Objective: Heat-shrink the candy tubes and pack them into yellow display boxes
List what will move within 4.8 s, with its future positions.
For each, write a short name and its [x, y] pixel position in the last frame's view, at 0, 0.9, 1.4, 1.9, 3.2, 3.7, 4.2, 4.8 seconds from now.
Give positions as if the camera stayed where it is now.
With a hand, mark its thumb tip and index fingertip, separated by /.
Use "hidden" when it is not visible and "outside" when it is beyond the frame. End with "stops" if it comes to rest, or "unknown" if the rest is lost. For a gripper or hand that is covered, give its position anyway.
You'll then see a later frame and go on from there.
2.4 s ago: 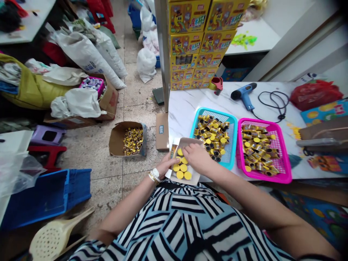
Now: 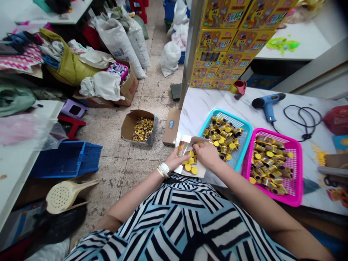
open cardboard display box: [191, 158] [190, 158] [190, 158] [189, 159] [187, 155] [188, 153] [188, 149] [188, 145]
left hand: [192, 156]/[187, 147] [187, 158]/[184, 150] [186, 158]/[184, 149] [185, 160]/[183, 150] [182, 156]/[180, 148] [185, 152]/[181, 145] [184, 149]/[181, 141] [184, 145]/[179, 138]
right hand: [197, 150]/[197, 149] [195, 157]/[197, 158] [198, 152]/[199, 153] [195, 157]/[197, 155] [189, 165]/[193, 167] [187, 143]/[188, 143] [184, 143]/[185, 142] [196, 152]/[196, 149]

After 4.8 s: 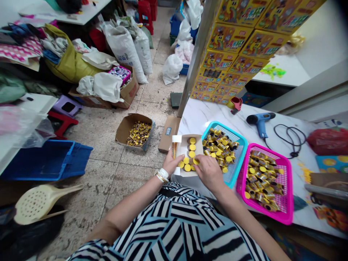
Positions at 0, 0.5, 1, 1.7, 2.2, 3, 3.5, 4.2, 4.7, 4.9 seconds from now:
open cardboard display box: [188, 155] [189, 159] [188, 161] [187, 167] [188, 164] [187, 158] [194, 164] [194, 162] [198, 168] [198, 170]
left hand: [184, 155]/[179, 148] [186, 159]/[181, 149] [185, 159]/[180, 152] [184, 166]/[180, 158] [184, 163]/[180, 154] [184, 156]/[180, 148] [189, 162]/[186, 158] [190, 159]/[184, 152] [198, 165]/[190, 155] [198, 168]/[190, 157]
right hand: [197, 164]/[196, 160] [196, 165]/[198, 165] [191, 169]/[191, 167] [181, 177]/[178, 173] [181, 172]/[184, 169] [185, 164]/[184, 162] [180, 176]/[180, 173] [224, 167]/[221, 166] [191, 164]/[191, 164] [195, 167]/[196, 167]

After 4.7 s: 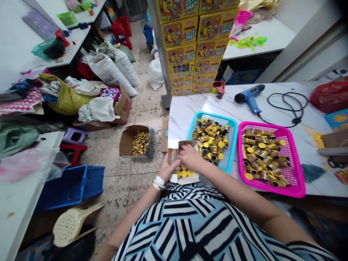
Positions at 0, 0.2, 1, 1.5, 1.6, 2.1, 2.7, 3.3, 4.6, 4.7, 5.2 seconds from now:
open cardboard display box: [183, 162] [183, 165] [184, 160] [181, 157] [181, 157] [182, 157] [183, 159] [179, 162] [176, 161] [176, 162] [175, 155]
yellow-capped candy tube: hidden hidden hidden hidden hidden hidden hidden hidden [210, 161] [206, 155] [191, 148]
left hand: [180, 160]/[175, 152] [181, 163]/[176, 154] [180, 160]/[177, 153] [175, 155]/[172, 151] [175, 155]/[172, 150] [176, 155]/[174, 150] [173, 156]/[173, 151] [164, 154]/[178, 154] [159, 155]/[174, 154] [159, 158]/[175, 154] [155, 153]/[174, 146]
right hand: [178, 161]/[179, 160] [182, 162]/[184, 162] [182, 169]/[180, 167] [207, 157]/[208, 155] [207, 158]/[208, 156] [187, 158]/[183, 152] [202, 155]/[200, 155] [193, 161]/[187, 153] [212, 164]/[208, 160] [206, 160]/[204, 155] [189, 155]/[192, 148]

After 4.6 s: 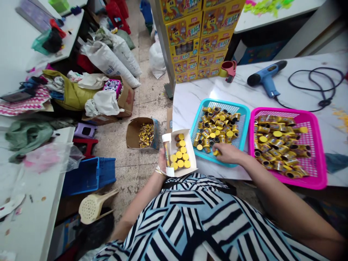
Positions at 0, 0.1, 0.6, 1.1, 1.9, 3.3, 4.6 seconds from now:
open cardboard display box: [180, 153] [180, 154] [179, 148] [180, 151] [176, 148] [171, 150] [163, 148]
yellow-capped candy tube: [216, 152] [212, 146] [195, 140] [178, 142] hidden hidden hidden
left hand: [163, 148]/[179, 146] [162, 151]/[179, 146] [157, 146]/[178, 138] [162, 149]/[177, 145] [156, 146]/[172, 140] [153, 146]/[170, 140] [139, 146]/[161, 136]
right hand: [219, 155]/[214, 152] [212, 152]/[210, 147] [193, 148]/[197, 141] [181, 145]/[181, 146] [221, 153]/[222, 151] [221, 150]/[223, 149] [221, 150]/[220, 151]

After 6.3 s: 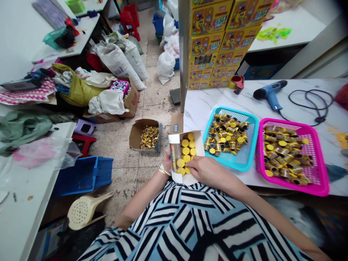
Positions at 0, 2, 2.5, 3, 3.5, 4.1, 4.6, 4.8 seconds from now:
open cardboard display box: [186, 155] [191, 159] [194, 162] [192, 162] [193, 160] [192, 160] [193, 157] [189, 151]
left hand: [170, 148]/[187, 147] [173, 150]/[188, 148] [176, 153]/[192, 152] [174, 154]/[189, 151] [176, 153]/[190, 154] [174, 151]/[194, 149] [175, 147]/[192, 143] [173, 144]/[189, 142]
right hand: [191, 168]/[189, 170] [192, 154]/[188, 149] [195, 159]/[191, 156] [191, 160]/[183, 157] [187, 160]/[186, 156] [190, 153]/[191, 153] [194, 148]/[190, 139] [221, 140]/[218, 136]

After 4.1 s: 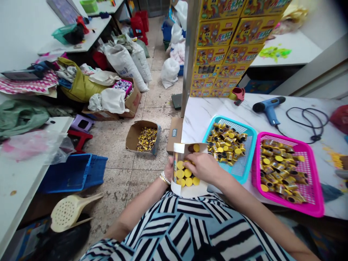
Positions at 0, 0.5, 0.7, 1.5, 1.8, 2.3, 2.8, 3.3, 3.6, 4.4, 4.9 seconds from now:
open cardboard display box: [189, 169] [190, 166] [186, 159] [197, 161] [198, 158] [201, 162] [205, 166] [201, 164] [199, 168] [199, 161] [209, 169]
yellow-capped candy tube: hidden hidden hidden hidden hidden [229, 152] [243, 154] [207, 153] [199, 157] hidden hidden
yellow-capped candy tube: hidden hidden hidden hidden hidden hidden hidden hidden hidden [225, 164] [212, 150]
left hand: [171, 157]/[191, 157] [172, 154]/[190, 151] [170, 150]/[187, 150] [182, 150]/[200, 150] [183, 150]/[200, 150] [184, 155]/[202, 154] [188, 157]/[203, 155] [186, 152]/[200, 153] [186, 153]/[196, 157] [182, 150]/[198, 151] [190, 156]/[206, 155]
right hand: [187, 161]/[188, 161] [192, 156]/[188, 147] [220, 151]/[217, 146] [206, 143]/[210, 140] [221, 142]/[219, 142] [228, 155]/[231, 152] [248, 157]/[241, 144] [206, 156]/[203, 148] [195, 159]/[196, 158] [226, 169]/[227, 167] [210, 153]/[211, 142]

